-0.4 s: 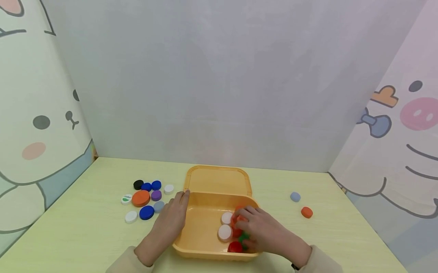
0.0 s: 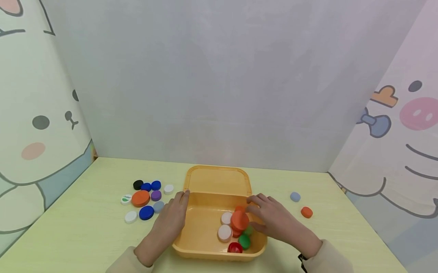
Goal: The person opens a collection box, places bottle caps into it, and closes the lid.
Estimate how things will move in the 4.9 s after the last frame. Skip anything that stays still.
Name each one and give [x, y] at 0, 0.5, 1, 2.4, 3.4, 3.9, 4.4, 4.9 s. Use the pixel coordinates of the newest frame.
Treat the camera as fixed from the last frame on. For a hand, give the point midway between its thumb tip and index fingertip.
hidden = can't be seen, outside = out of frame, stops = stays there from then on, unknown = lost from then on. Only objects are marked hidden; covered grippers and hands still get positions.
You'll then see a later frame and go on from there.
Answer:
pale blue bottle cap: [295, 196] [295, 196] [295, 196] [285, 193] [245, 219] [238, 230] [234, 236] [232, 240]
right hand: [250, 223] [278, 201] [299, 200] [289, 198] [248, 224] [240, 237] [238, 240] [242, 236]

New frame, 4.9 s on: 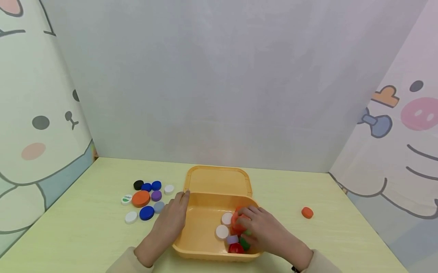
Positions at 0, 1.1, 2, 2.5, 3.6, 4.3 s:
small orange bottle cap: [307, 212] hidden [307, 212] [304, 210] [266, 207] [243, 227]
right hand: [242, 237] [292, 207] [311, 218] [308, 215] [269, 213] [244, 236]

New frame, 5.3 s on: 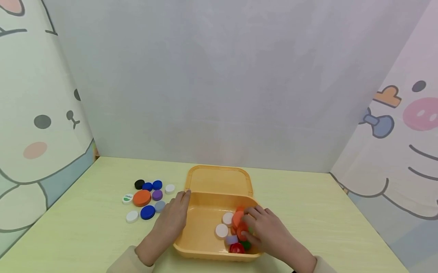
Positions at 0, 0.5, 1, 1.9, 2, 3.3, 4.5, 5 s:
pale blue bottle cap: [159, 206] [159, 206] [160, 206] [160, 206] [160, 206] [167, 193] [205, 224] [206, 225]
left hand: [186, 203] [186, 202] [182, 197] [158, 205] [158, 205] [163, 196] [203, 228] [204, 227]
right hand: [243, 234] [252, 208] stops

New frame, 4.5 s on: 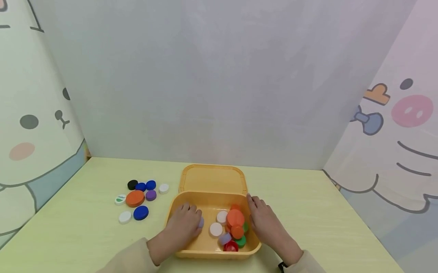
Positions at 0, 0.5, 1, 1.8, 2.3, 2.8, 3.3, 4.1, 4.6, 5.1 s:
large dark blue bottle cap: [141, 213] [141, 213] [141, 213] [141, 213] [141, 213] [142, 212] [143, 211] [164, 196] [183, 203] [191, 213]
left hand: [197, 228] [199, 227] [193, 215] [152, 205] [141, 212] [138, 217] [139, 216] [160, 200] [181, 208] [188, 219]

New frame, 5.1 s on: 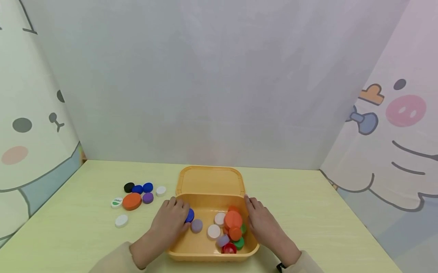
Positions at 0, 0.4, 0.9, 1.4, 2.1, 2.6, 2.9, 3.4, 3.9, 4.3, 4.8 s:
white bottle cap: [121, 221] [121, 221] [121, 221] [121, 221] [121, 221] [122, 220] [122, 219] [123, 219] [123, 218] [133, 211] [156, 200]
left hand: [186, 221] [184, 225] [184, 228] [184, 221] [167, 208] [141, 208] [124, 218] [118, 224] [118, 225] [129, 218] [152, 204]

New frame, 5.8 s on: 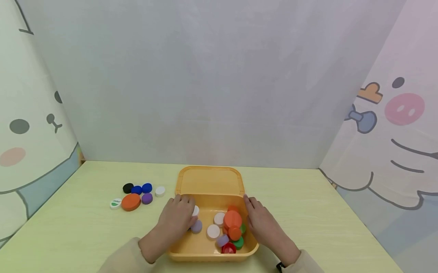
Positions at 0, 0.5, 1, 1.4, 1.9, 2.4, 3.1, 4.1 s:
left hand: [192, 216] [192, 217] [193, 217] [191, 218] [191, 219] [183, 208] [147, 200] [127, 205]

